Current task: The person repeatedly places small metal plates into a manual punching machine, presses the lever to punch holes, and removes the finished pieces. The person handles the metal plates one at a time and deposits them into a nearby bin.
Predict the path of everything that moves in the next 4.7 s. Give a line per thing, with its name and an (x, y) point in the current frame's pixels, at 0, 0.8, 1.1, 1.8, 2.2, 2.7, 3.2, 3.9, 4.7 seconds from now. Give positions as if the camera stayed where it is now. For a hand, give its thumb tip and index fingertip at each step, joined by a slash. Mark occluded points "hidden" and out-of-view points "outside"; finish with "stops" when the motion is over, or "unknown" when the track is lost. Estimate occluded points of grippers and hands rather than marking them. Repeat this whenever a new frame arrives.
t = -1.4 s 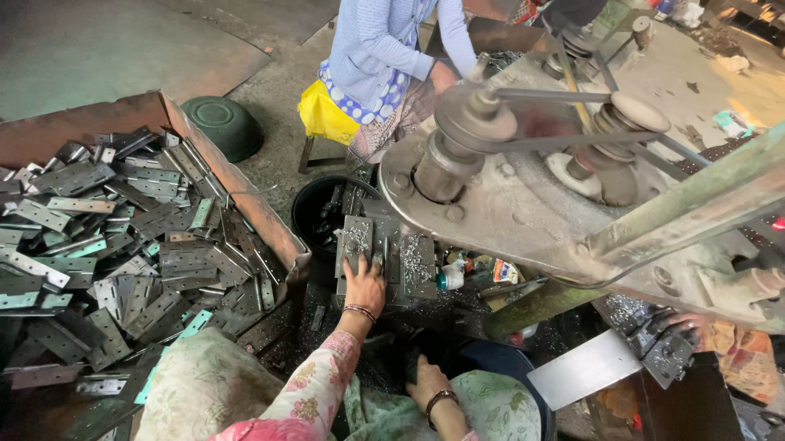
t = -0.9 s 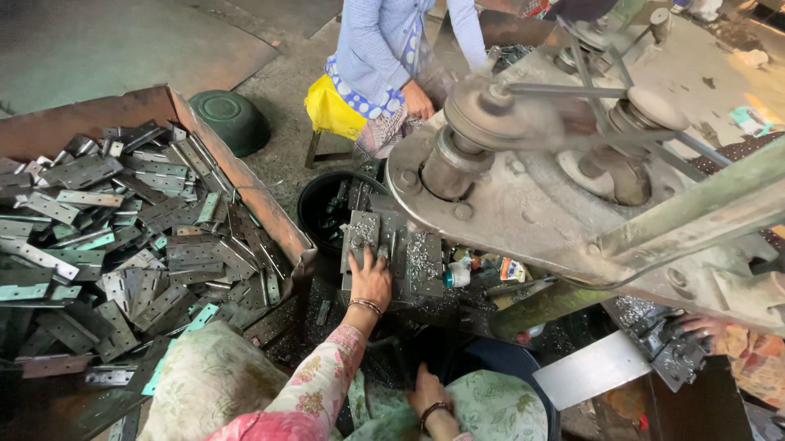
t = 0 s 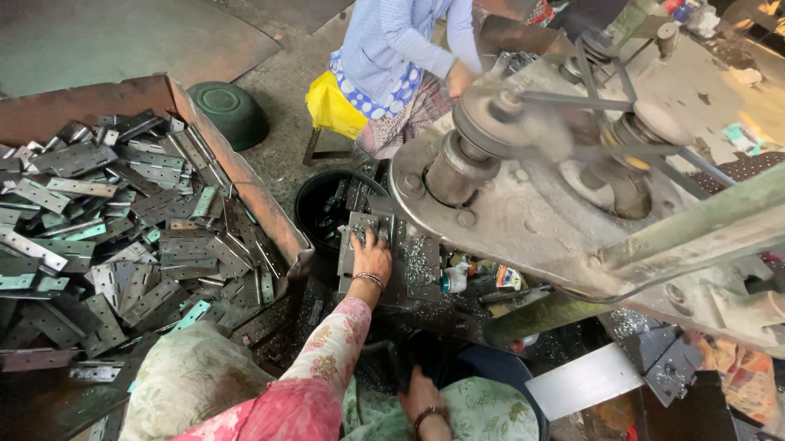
dark lever handle: (402, 371) (423, 351) (427, 352) (412, 356) (411, 354) (404, 362) (407, 363) (406, 364) (399, 374)
dark metal hinge plate: hidden hidden hidden (226, 262) (388, 268) (389, 240) (390, 243) (381, 235) (384, 236)
left hand: (388, 253)/(384, 247) (249, 288)/(235, 271) (206, 306)/(199, 297) (244, 269)/(218, 254) (397, 311)/(394, 289) (393, 289)/(389, 280) (396, 298)/(390, 292) (381, 281)/(380, 270) (384, 268)/(380, 263)
right hand: (397, 388)/(416, 363) (425, 376)/(441, 355) (427, 379)/(444, 357) (413, 381)/(429, 359) (406, 381)/(423, 361) (404, 386)/(419, 364) (401, 388)/(416, 368) (396, 389)/(413, 365) (394, 388)/(415, 362)

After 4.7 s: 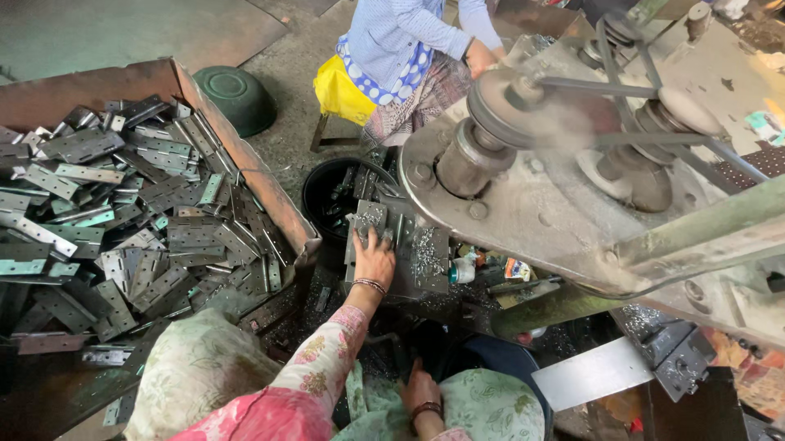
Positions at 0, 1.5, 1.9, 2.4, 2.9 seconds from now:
dark lever handle: (405, 363) (411, 351) (416, 328) (408, 329) (413, 336)
dark metal hinge plate: hidden (389, 277) (388, 275) (412, 268) (394, 261)
left hand: (391, 257)/(387, 253) (378, 311)/(380, 293) (374, 291)/(377, 278) (379, 273)/(377, 247) (390, 293)/(387, 284)
right hand: (400, 376)/(421, 351) (405, 372)/(421, 353) (408, 333)/(428, 313) (418, 287)/(423, 269) (408, 344)/(418, 319)

